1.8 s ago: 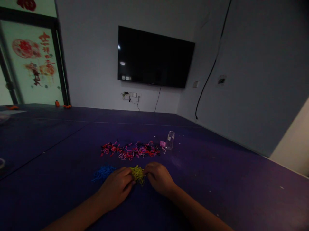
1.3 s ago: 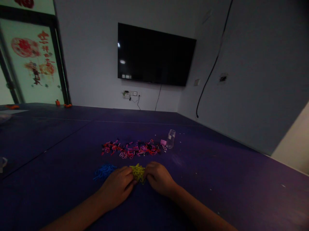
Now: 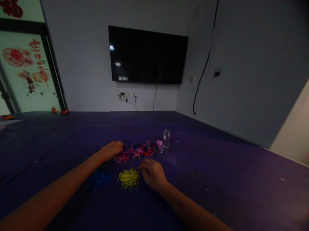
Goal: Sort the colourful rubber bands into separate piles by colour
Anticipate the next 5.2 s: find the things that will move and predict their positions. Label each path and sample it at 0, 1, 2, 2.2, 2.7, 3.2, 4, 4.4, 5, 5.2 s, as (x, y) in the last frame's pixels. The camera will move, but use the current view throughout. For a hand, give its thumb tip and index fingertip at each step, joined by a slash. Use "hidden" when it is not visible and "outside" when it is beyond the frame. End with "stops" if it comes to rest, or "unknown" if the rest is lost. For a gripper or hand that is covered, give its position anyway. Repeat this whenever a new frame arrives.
left hand: (118, 151)/(120, 154) (104, 160)/(104, 166) (97, 189)/(100, 188) (97, 189)/(100, 189) (102, 177)/(101, 181) (94, 157)/(94, 159) (94, 155)/(99, 150) (95, 154)/(100, 152) (98, 156)/(99, 162) (98, 156)/(99, 164)
right hand: (145, 169)/(138, 171) (148, 171)/(140, 174) (148, 171)/(140, 175) (148, 171)/(140, 175) (147, 171)/(140, 175) (146, 171)/(139, 175) (146, 161)/(138, 160) (124, 154)/(122, 154) stops

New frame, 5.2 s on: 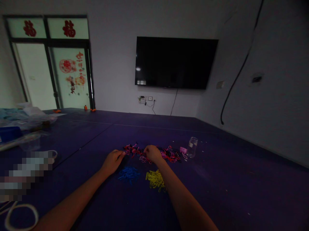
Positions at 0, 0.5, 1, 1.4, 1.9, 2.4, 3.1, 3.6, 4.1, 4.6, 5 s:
blue rubber band: hidden hidden hidden hidden hidden hidden hidden hidden (135, 155) (127, 163) (128, 162)
left hand: (125, 153)/(124, 160) (125, 154)/(126, 158) (124, 154)/(126, 151) (124, 154)/(126, 151) (124, 154)/(127, 151) (125, 154)/(128, 150) (125, 155)/(127, 154) (125, 155)/(128, 152) (125, 155)/(128, 153) (124, 155)/(127, 155) (126, 161)/(130, 163)
right hand: (147, 153)/(144, 154) (145, 155)/(143, 156) (148, 151)/(145, 151) (151, 149)/(146, 148) (138, 154)/(137, 154) (140, 154)/(139, 153) (140, 154)/(138, 154) (140, 154)/(138, 154) (138, 157)/(135, 158) (132, 162)/(126, 165) (135, 160)/(127, 159)

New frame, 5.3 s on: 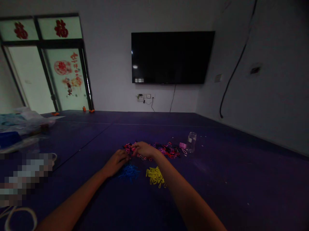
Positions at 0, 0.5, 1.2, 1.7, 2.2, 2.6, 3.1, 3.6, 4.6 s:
left hand: (128, 160)/(130, 163) (133, 163)/(134, 163) (171, 193)/(169, 194) (170, 201)/(170, 202) (169, 198)/(170, 200) (169, 196)/(169, 199) stops
right hand: (138, 154)/(128, 151) (188, 149)/(184, 147) (190, 157)/(185, 154) (174, 151)/(168, 149) (171, 153)/(167, 152) (173, 151)/(167, 148) (170, 153)/(166, 152) (175, 146)/(171, 147) (175, 149)/(175, 146)

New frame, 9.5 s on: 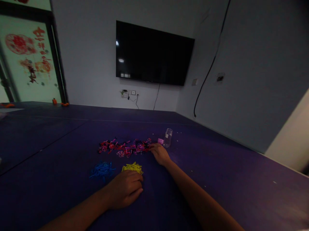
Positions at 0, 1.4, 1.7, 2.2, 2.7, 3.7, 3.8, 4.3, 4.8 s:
right hand: (151, 150)/(147, 153) (152, 149)/(146, 148) (150, 150)/(144, 151) (149, 152)/(144, 154) (150, 153)/(143, 152) (151, 152)/(146, 152) (151, 152)/(145, 151) (154, 147)/(148, 146) (153, 146)/(151, 145)

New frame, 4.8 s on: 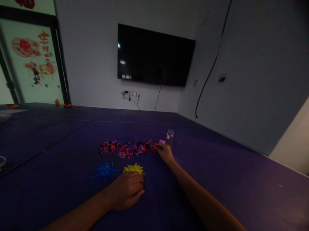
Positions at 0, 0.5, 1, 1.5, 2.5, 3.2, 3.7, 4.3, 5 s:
red rubber band: (155, 148) (155, 153) (159, 168) stops
left hand: (144, 192)/(141, 195) (143, 194)/(139, 198) (145, 208)/(139, 212) (144, 199)/(140, 203) (145, 201)/(141, 205) (145, 199)/(141, 203) stops
right hand: (155, 147)/(152, 146) (157, 153)/(155, 156) (163, 168)/(156, 169) (164, 156)/(159, 155) (157, 151)/(154, 153) (157, 152)/(153, 156) (157, 151)/(153, 154) (156, 151)/(153, 154) (162, 148)/(161, 147)

